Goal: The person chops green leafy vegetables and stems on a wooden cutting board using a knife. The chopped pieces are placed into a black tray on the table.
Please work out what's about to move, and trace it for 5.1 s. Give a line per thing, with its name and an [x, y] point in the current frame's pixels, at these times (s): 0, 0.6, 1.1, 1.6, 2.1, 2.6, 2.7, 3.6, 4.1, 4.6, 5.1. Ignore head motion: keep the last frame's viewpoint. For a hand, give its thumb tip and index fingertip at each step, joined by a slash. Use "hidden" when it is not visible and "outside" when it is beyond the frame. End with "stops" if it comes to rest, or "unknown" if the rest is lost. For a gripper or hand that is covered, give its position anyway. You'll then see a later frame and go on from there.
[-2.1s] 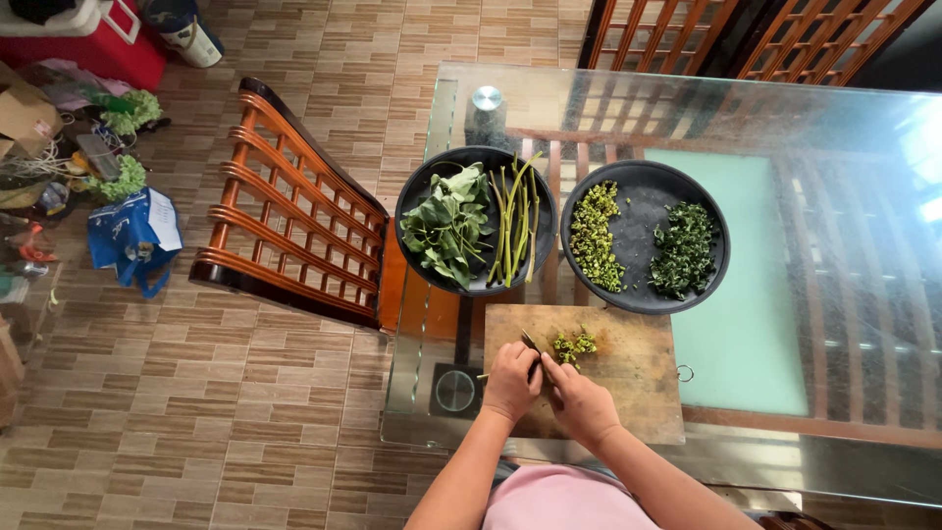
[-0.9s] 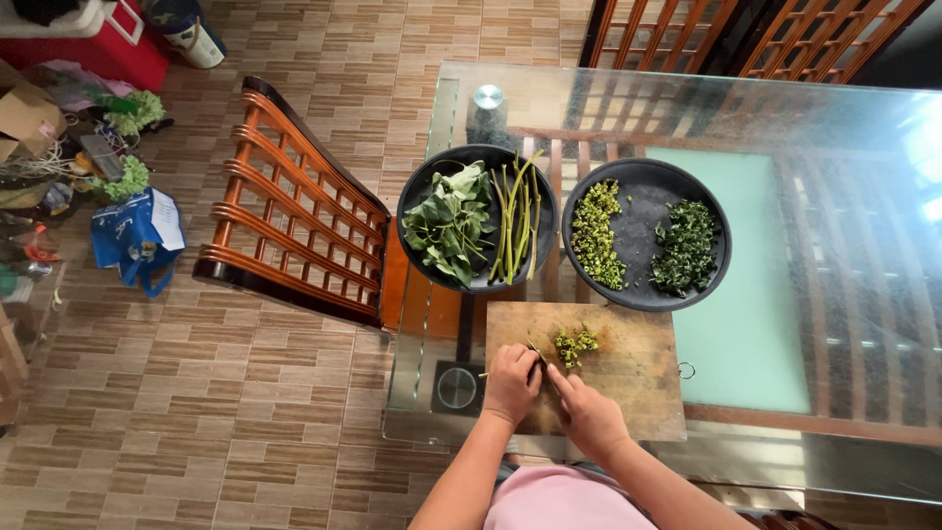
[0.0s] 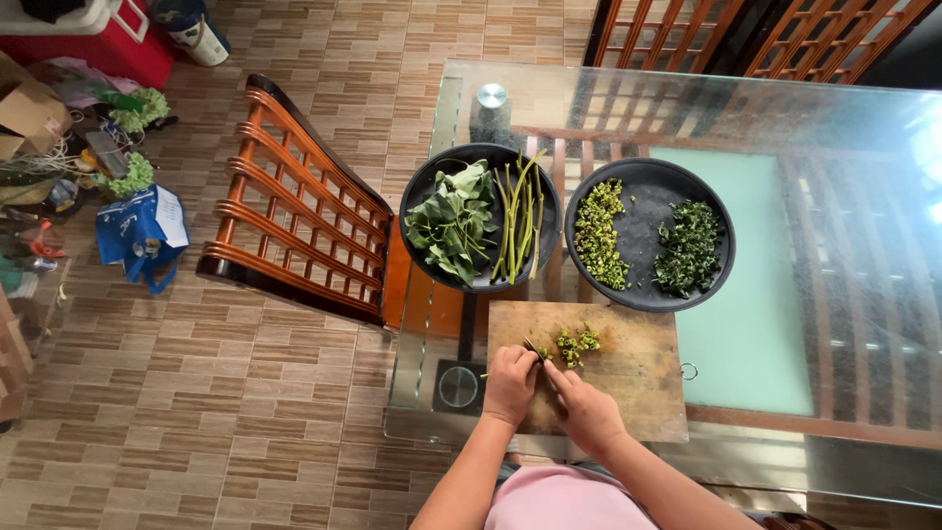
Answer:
small kitchen knife: [543, 362] [546, 363] [535, 357] [549, 361] [539, 355] [550, 364] [549, 364] [548, 366] [531, 354] [544, 364] [568, 348]
small bunch of green stems: [534, 359] [531, 359] [529, 360] [537, 358] [535, 356] [536, 357] [536, 357] [534, 359] [528, 358] [535, 356] [555, 344]
left hand: [537, 365]/[536, 357] [531, 370]/[531, 356] [528, 369]/[531, 361] [537, 362]/[536, 357] [535, 361]/[535, 354] [535, 361]/[533, 356] [535, 361]/[533, 355] [528, 366]/[531, 357] [530, 364]/[531, 357] [533, 361]/[534, 355] [556, 347]/[555, 343]
right hand: [558, 404]/[548, 365] [560, 405]/[550, 366] [552, 398]/[541, 359] [564, 403]/[554, 365] [556, 393]/[543, 355] [567, 409]/[554, 366] [566, 408]/[553, 364] [564, 410]/[552, 368] [550, 394]/[535, 355] [562, 406]/[548, 366] [577, 387]/[572, 348]

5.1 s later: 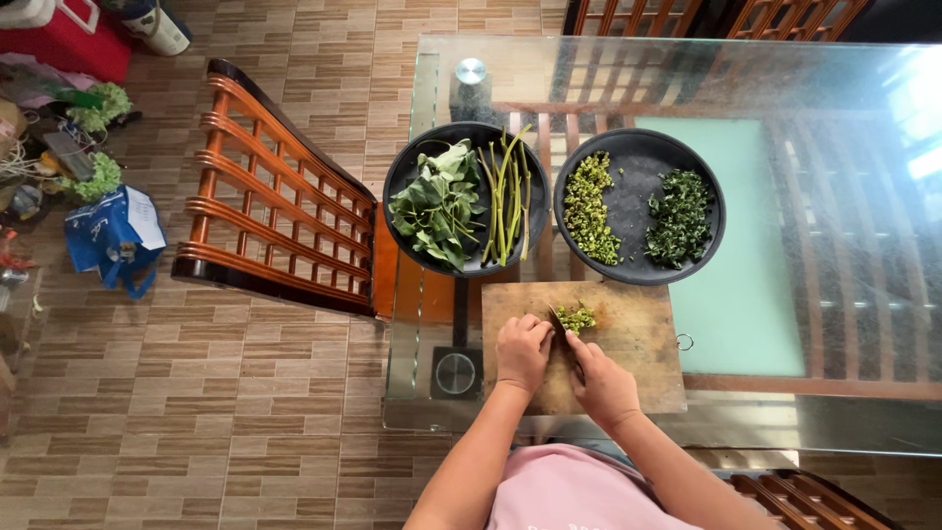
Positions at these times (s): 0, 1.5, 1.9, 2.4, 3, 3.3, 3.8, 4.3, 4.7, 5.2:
right hand: [575, 371]/[568, 332] [587, 368]/[570, 333] [587, 368]/[569, 334] [583, 366]/[566, 331] [593, 380]/[573, 342] [586, 374]/[570, 338] [587, 378]/[569, 342] [578, 370]/[560, 336] stops

